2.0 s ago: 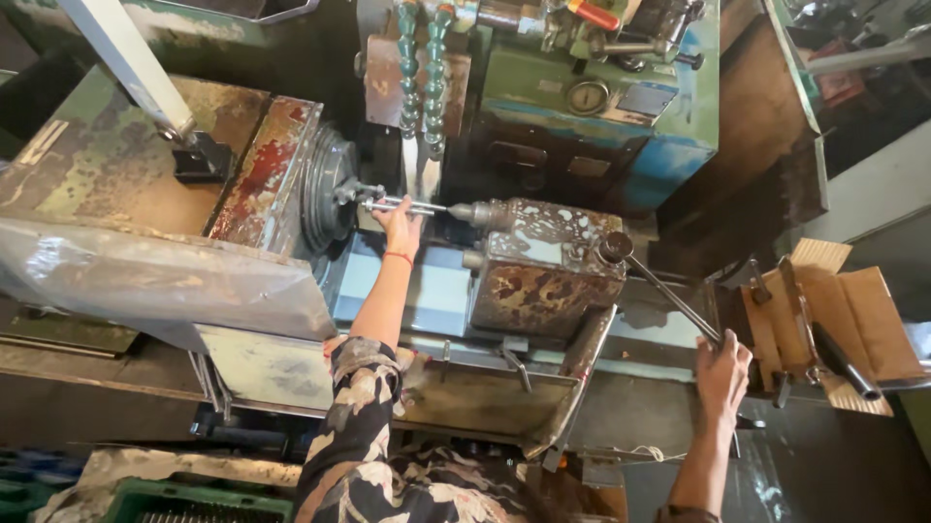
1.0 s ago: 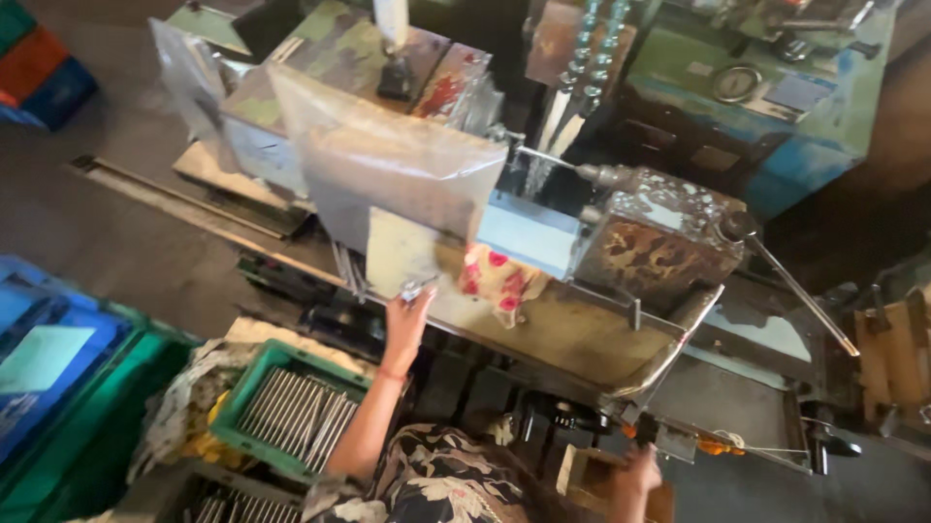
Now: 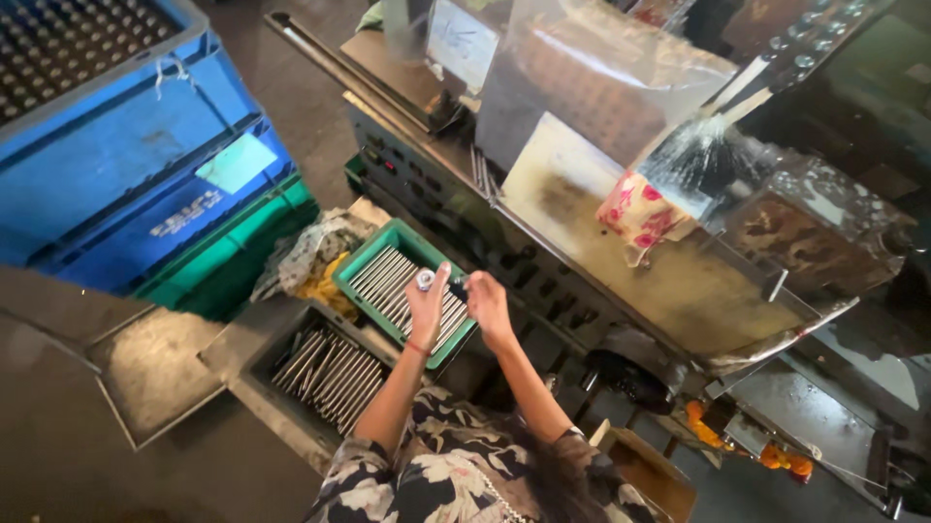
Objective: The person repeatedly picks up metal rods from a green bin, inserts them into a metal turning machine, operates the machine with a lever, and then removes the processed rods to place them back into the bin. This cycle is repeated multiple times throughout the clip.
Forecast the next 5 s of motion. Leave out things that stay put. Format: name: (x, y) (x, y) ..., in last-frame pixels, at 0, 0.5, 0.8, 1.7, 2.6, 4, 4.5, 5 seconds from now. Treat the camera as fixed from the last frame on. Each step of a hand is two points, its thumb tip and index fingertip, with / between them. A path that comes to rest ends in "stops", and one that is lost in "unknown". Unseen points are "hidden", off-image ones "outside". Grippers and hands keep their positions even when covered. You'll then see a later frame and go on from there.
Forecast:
steel rod 1: (425, 280) (411, 285) (403, 284) (397, 278) hidden hidden hidden hidden
steel rod 3: hidden hidden hidden hidden hidden (464, 309) (484, 340) (496, 326)
metal ring clamp with stem 1: (432, 280) (418, 282) (410, 282) (403, 269) (534, 348) (481, 298) (490, 338) (506, 321)
left hand: (446, 264)/(435, 289) (433, 269)/(422, 290) (424, 267)/(413, 291) (410, 268)/(414, 271) (302, 365)/(282, 358) (473, 310)/(475, 284) (494, 355)/(492, 328) (521, 332)/(514, 329)
right hand: (469, 271)/(461, 285) (454, 269)/(440, 275) (450, 272)/(436, 278) (421, 265)/(421, 261) (550, 355)/(551, 348) (509, 309)/(508, 301) (517, 330)/(506, 345) (527, 347)/(534, 341)

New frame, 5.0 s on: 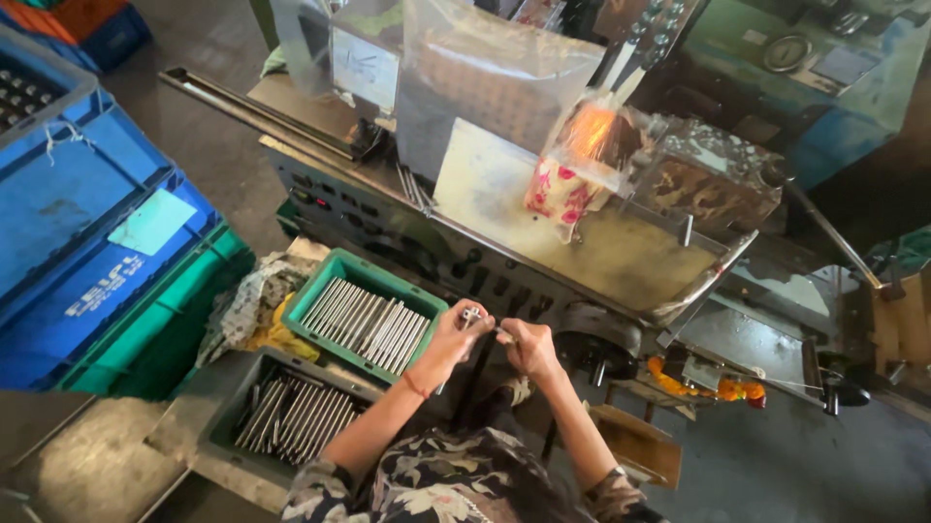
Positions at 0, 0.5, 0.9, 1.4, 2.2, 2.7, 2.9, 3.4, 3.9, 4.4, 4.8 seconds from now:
long steel machine lever: (832, 232) (832, 232) (832, 232) (832, 232) (832, 232) (832, 232) (832, 232) (832, 232) (832, 217) stops
steel rod 2: hidden hidden hidden hidden hidden hidden hidden hidden (631, 85) (627, 108) (647, 100)
steel rod 3: (465, 323) (475, 335) (476, 370) (467, 378) (388, 393) (440, 355) (468, 319) (607, 174) (609, 143) (608, 160) (613, 107)
metal ring clamp with stem 1: (474, 317) (486, 324) (502, 327) (493, 337) (369, 369) (426, 332) (467, 275) (621, 132) (615, 117) (609, 103) (605, 93)
metal ring clamp with stem 2: hidden hidden hidden hidden hidden hidden hidden hidden (610, 77) (616, 81) (642, 75)
left hand: (490, 322)/(483, 322) (504, 331)/(497, 329) (516, 335)/(511, 335) (513, 339)/(506, 343) (368, 348)/(371, 368) (435, 302)/(431, 321) (476, 257)/(465, 277) (647, 108)/(641, 115) (647, 77)/(639, 78) (645, 84)/(634, 81) (664, 70)/(649, 67)
right hand: (499, 336)/(505, 329) (513, 351)/(516, 346) (525, 365)/(522, 378) (518, 367)/(520, 389) (523, 382)/(528, 398) (569, 334)/(575, 353) (596, 306)/(612, 324) (824, 212)/(828, 227) (891, 229)/(880, 257) (895, 233)/(883, 254) (908, 231)/(893, 249)

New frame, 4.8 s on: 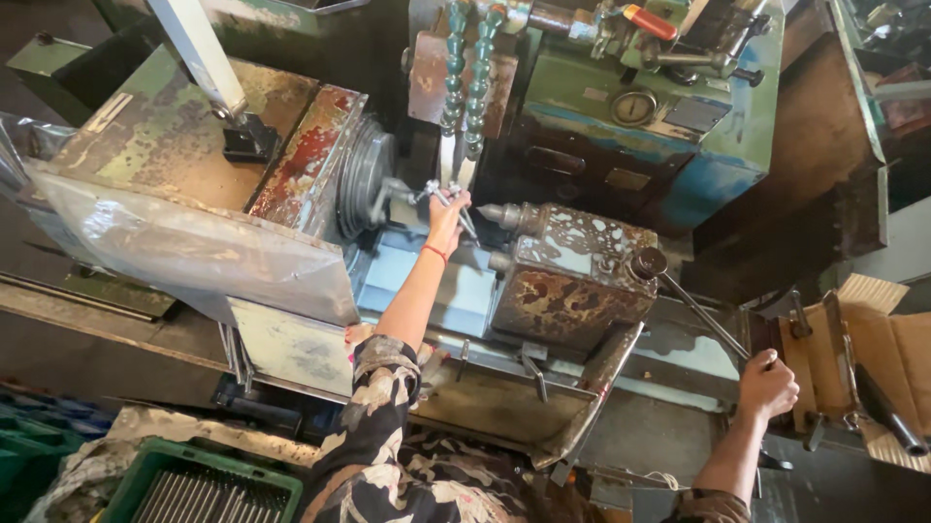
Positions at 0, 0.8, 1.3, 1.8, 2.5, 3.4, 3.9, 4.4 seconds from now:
steel rod 2: (463, 218) (439, 204) (441, 201) (444, 236) (287, 423) outside outside outside
metal ring clamp with stem 1: (433, 190) (422, 188) (421, 185) (409, 181) (409, 181) hidden hidden hidden
metal ring clamp with stem 2: (451, 190) (408, 196) (409, 194) (431, 202) (287, 417) outside outside outside
small metal snap gauge: (535, 369) (535, 369) (535, 369) (535, 369) (545, 351) outside outside outside
left hand: (474, 182)/(458, 178) (449, 176)/(420, 171) (449, 174)/(425, 171) (458, 209)/(456, 230) (307, 419)/(300, 421) outside outside outside
right hand: (775, 343)/(764, 358) (760, 351)/(756, 365) (757, 350)/(762, 357) (668, 437)/(651, 445) (519, 357)/(546, 358) outside outside outside

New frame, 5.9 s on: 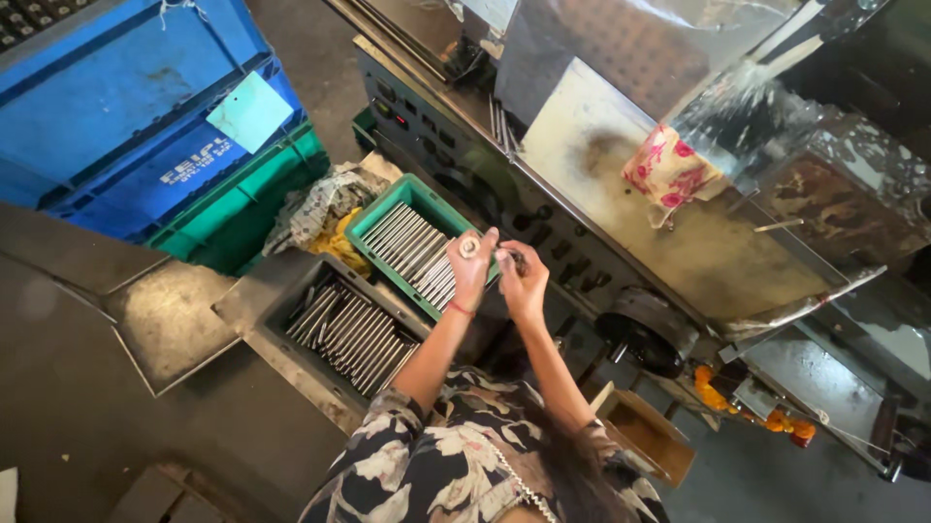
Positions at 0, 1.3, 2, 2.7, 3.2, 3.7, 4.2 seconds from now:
steel rod 4: hidden hidden hidden hidden (537, 294) (576, 331) (551, 342)
metal ring clamp with stem 2: (474, 247) (579, 306) (569, 320) (572, 321) (552, 290) (578, 330) (590, 305)
left hand: (497, 229)/(485, 254) (391, 339)/(376, 322) (413, 348)/(396, 317) (401, 344)/(384, 335) (541, 304)/(546, 276) (584, 354)/(586, 327) (601, 311)/(594, 312)
right hand: (503, 250)/(504, 243) (600, 323)/(600, 317) (590, 337)/(591, 329) (590, 338)/(590, 331) (577, 307)/(573, 299) (606, 328)/(597, 350) (621, 334)/(611, 332)

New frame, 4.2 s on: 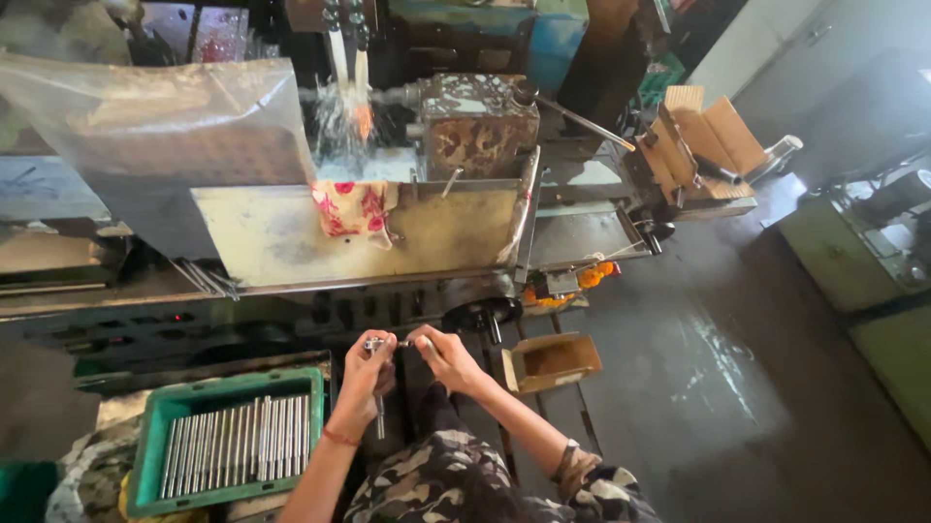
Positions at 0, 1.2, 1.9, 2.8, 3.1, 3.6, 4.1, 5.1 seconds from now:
long steel machine lever: (585, 122) (585, 122) (585, 122) (568, 98) (572, 91) (568, 89) (566, 92) (579, 108)
steel rod 3: hidden hidden hidden (363, 55) (376, 70) (372, 64) (351, 55) (363, 104)
steel rod 4: (378, 400) (379, 368) (398, 265) (378, 102) (394, 126) (372, 83) (358, 73) (352, 81)
metal ring clamp with stem 1: hidden hidden hidden (336, 52) (349, 55) (340, 54) (324, 54) (353, 90)
metal ring clamp with stem 2: (378, 344) (384, 311) (410, 191) (354, 59) (352, 54) (349, 45) (332, 41) (329, 28)
left hand: (390, 340)/(387, 345) (399, 312)/(396, 316) (429, 192)/(422, 197) (365, 45)/(353, 42) (377, 44)/(366, 48) (365, 35)/(345, 41) (351, 30)/(326, 37) (377, 90)/(376, 108)
right hand: (416, 341)/(412, 345) (414, 339)/(415, 347) (441, 216)/(443, 239) (603, 95)/(608, 117) (607, 83)/(611, 103) (607, 79)/(610, 100) (600, 86)/(605, 105) (560, 228)/(557, 236)

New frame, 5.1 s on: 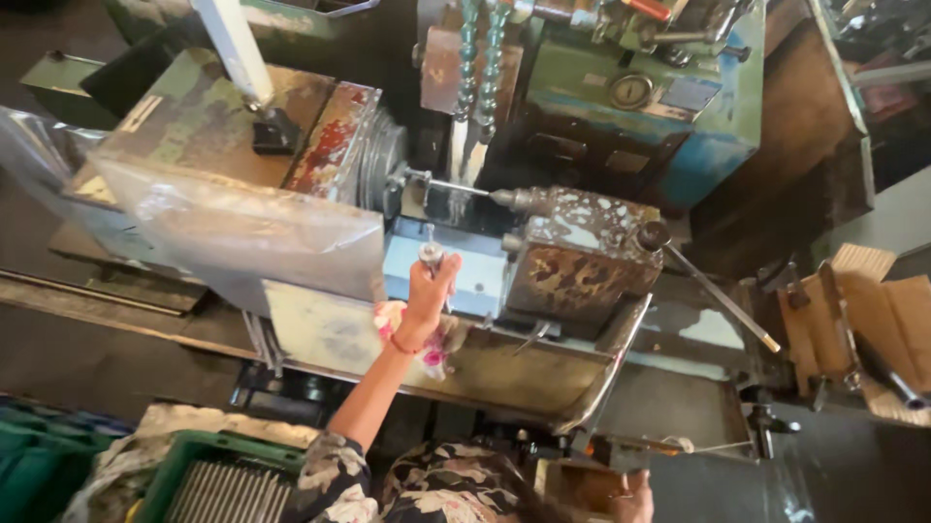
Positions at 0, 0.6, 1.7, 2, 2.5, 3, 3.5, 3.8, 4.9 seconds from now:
steel rod 3: (435, 272) (277, 447) outside outside outside outside outside outside outside
metal ring clamp with stem 1: (431, 251) (275, 443) outside outside outside outside outside outside outside
small metal snap gauge: (537, 333) (533, 315) outside outside (473, 399) (515, 365) stops
left hand: (458, 257)/(450, 276) (297, 425)/(303, 447) outside outside outside outside outside outside outside
right hand: (639, 445)/(632, 455) (506, 327)/(530, 336) outside outside (446, 431)/(458, 426) (387, 476)/(379, 466) outside outside outside

